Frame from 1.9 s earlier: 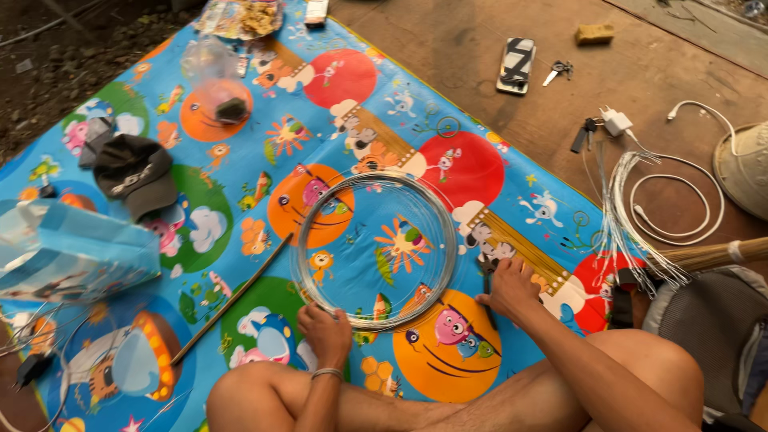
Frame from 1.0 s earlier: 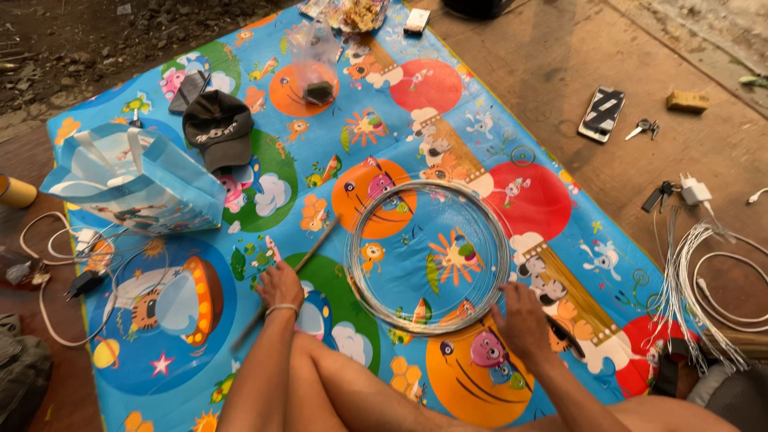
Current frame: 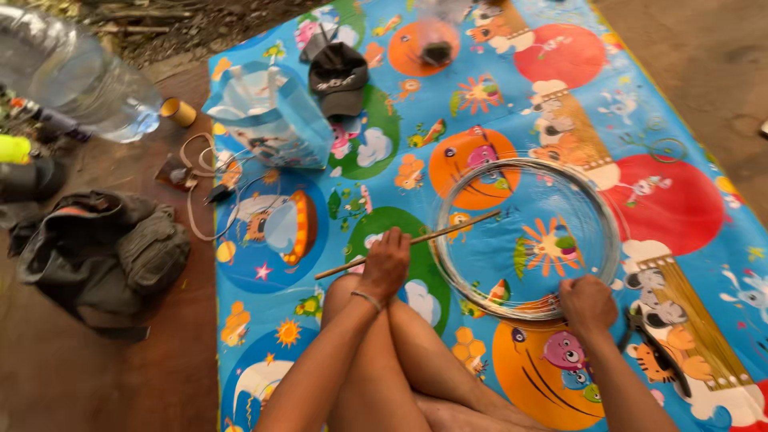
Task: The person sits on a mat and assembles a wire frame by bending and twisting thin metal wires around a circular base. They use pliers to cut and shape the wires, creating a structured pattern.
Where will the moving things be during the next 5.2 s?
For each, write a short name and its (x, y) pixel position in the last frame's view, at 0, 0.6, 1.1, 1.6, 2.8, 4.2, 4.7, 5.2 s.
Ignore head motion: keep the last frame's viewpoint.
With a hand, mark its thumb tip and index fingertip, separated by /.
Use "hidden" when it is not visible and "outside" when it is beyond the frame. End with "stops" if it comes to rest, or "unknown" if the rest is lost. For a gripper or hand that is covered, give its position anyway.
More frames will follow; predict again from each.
thin wooden stick: (408, 242) (293, 289) (514, 270) (367, 188) (363, 220) stops
thin wire strand: hidden hidden (423, 242) hidden (606, 238) (611, 257) (622, 261) (617, 252)
left hand: (402, 251)/(404, 241) (306, 287)/(303, 282) (495, 276)/(493, 272) (369, 196)/(358, 192) (612, 253)/(596, 236) (607, 249)/(607, 256) (627, 258)/(621, 260) (611, 248)/(605, 254)
right hand: (569, 278)/(575, 286) (569, 272)/(575, 274) (511, 299)/(519, 275) (626, 300)/(593, 304) (613, 260)/(612, 230) (623, 266)/(635, 258) (624, 270)/(625, 266) (634, 275)/(655, 257)

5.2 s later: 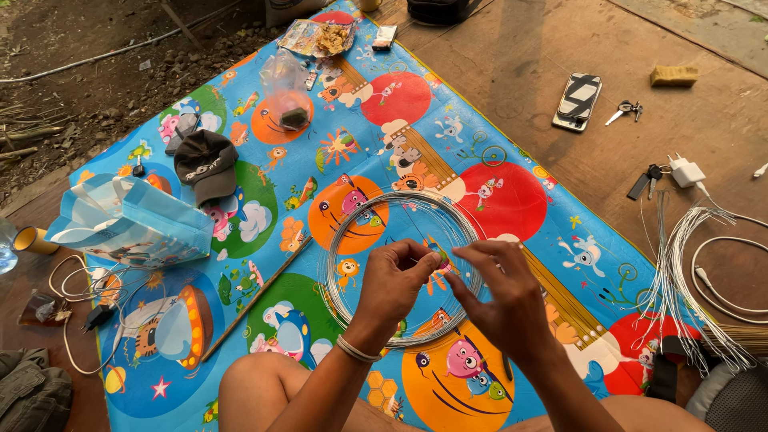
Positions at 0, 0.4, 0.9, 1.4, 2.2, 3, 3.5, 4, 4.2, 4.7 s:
thin wire strand: (439, 258) (441, 266) (437, 267) (345, 240) (295, 262) (266, 279) (276, 282) (297, 284) (307, 281) (335, 293)
left hand: (437, 255)/(438, 262) (440, 264)/(439, 273) (434, 269)/(428, 265) (342, 249)/(343, 242) (290, 269)/(292, 262) (269, 280)/(269, 277) (279, 284)/(279, 282) (295, 283)/(297, 284) (308, 284)/(308, 284) (340, 295)/(339, 295)
right hand: (454, 274)/(460, 253) (446, 272)/(449, 267) (450, 268)/(442, 272) (488, 275)/(502, 275) (472, 269)/(485, 262) (475, 240)/(474, 228) (510, 240)/(507, 236) (501, 247)/(499, 239) (499, 252)/(498, 246) (499, 239)/(491, 242)

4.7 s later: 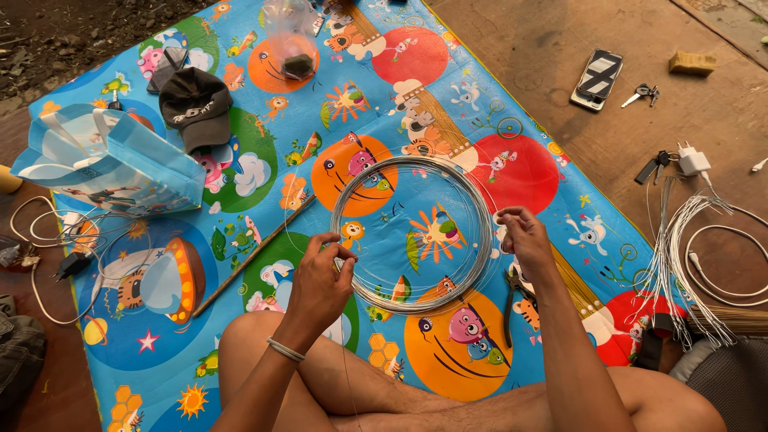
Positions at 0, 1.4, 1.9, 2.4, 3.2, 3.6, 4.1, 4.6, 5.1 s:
thin wire strand: (348, 258) (390, 252) (441, 236) (372, 177) (436, 236) (453, 254) (456, 269) (441, 280) (437, 284)
left hand: (353, 260)/(351, 260) (392, 255)/(392, 251) (442, 220)/(442, 216) (373, 178)/(378, 175) (430, 228)/(430, 217) (440, 259)/(453, 241) (438, 275)/(453, 267) (427, 313)/(432, 282) (421, 321)/(430, 288)
right hand: (508, 215)/(499, 217) (480, 226)/(482, 231) (458, 250)/(450, 243) (458, 256)/(448, 252) (455, 305)/(451, 299) (461, 281)/(455, 274) (455, 281)/(462, 262) (463, 275)/(458, 270) (455, 281)/(452, 273)

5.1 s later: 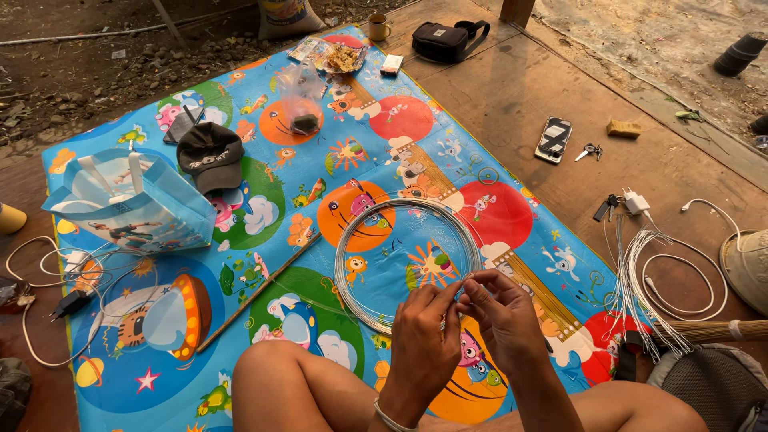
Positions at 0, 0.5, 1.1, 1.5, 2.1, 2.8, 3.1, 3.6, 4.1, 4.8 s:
thin wire strand: (462, 283) (484, 251) (498, 261) (510, 273) (484, 260) (477, 267) (489, 277) (480, 268) (481, 270) (493, 278)
left hand: (455, 308)/(460, 283) (475, 261)/(483, 255) (500, 266)/(501, 253) (513, 276)/(517, 270) (481, 264)/(485, 253) (469, 275)/(469, 276) (482, 278)/(480, 281) (472, 269)/(470, 269) (477, 269)/(474, 272) (487, 287)/(483, 285)
right hand: (473, 284)/(469, 279) (511, 246)/(498, 250) (517, 259)/(505, 259) (514, 264)/(500, 252) (478, 279)/(479, 259) (486, 271)/(483, 268) (489, 276)/(484, 280) (486, 280)/(489, 276) (485, 275)/(478, 276) (499, 281)/(500, 278)

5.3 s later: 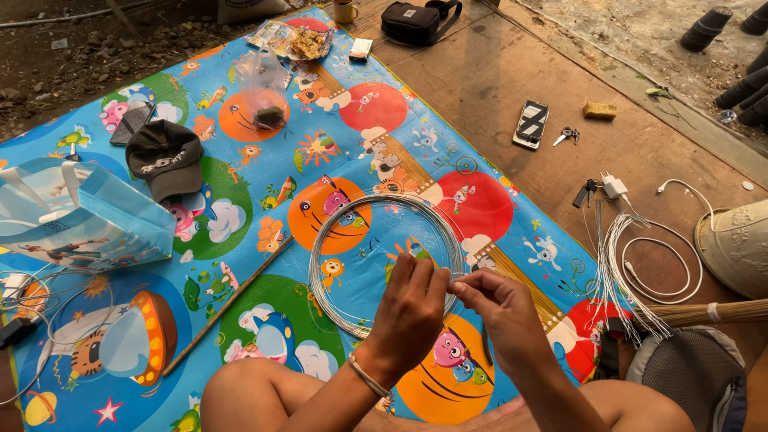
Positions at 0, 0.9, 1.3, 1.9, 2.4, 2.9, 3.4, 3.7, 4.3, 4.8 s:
thin wire strand: (450, 282) (467, 297) (468, 299) (460, 286) (456, 275) (453, 278) (466, 281) (460, 274) (462, 281) (457, 280)
left hand: (440, 290)/(442, 282) (463, 300)/(456, 298) (459, 304)/(456, 304) (455, 294)/(448, 295) (444, 280)/(438, 283) (453, 282)/(446, 285) (459, 293)/(455, 293) (448, 278)/(443, 282) (446, 296)/(448, 292) (454, 281)/(446, 288)
right hand: (459, 288)/(452, 290) (478, 302)/(482, 293) (474, 286)/(476, 300) (467, 292)/(468, 280) (475, 289)/(466, 267) (465, 292)/(463, 276) (473, 274)/(472, 286) (473, 278)/(480, 258) (460, 284)/(451, 292) (462, 289)/(465, 275)

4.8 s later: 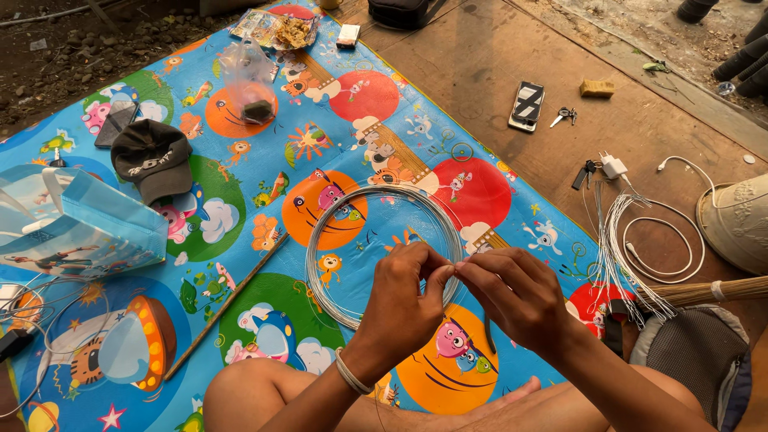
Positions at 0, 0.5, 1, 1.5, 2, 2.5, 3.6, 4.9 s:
black cutting pliers: (488, 329) (488, 329) (488, 329) (488, 329) (488, 329) (488, 329) (488, 329) (470, 288)
thin wire strand: (454, 268) (461, 273) (455, 266) (456, 271) (459, 280) (462, 285) (435, 271) (426, 256)
left hand: (450, 269)/(443, 276) (445, 288)/(454, 278) (445, 267)/(439, 275) (444, 273)/(437, 280) (448, 286)/(445, 290) (453, 291)/(449, 293) (431, 277)/(426, 281) (429, 260)/(428, 260)
right hand: (459, 277)/(462, 262) (472, 268)/(467, 273) (460, 278)/(473, 257) (484, 275)/(469, 275) (483, 284)/(476, 289) (489, 285)/(480, 295) (469, 303)/(501, 278) (465, 303)/(487, 260)

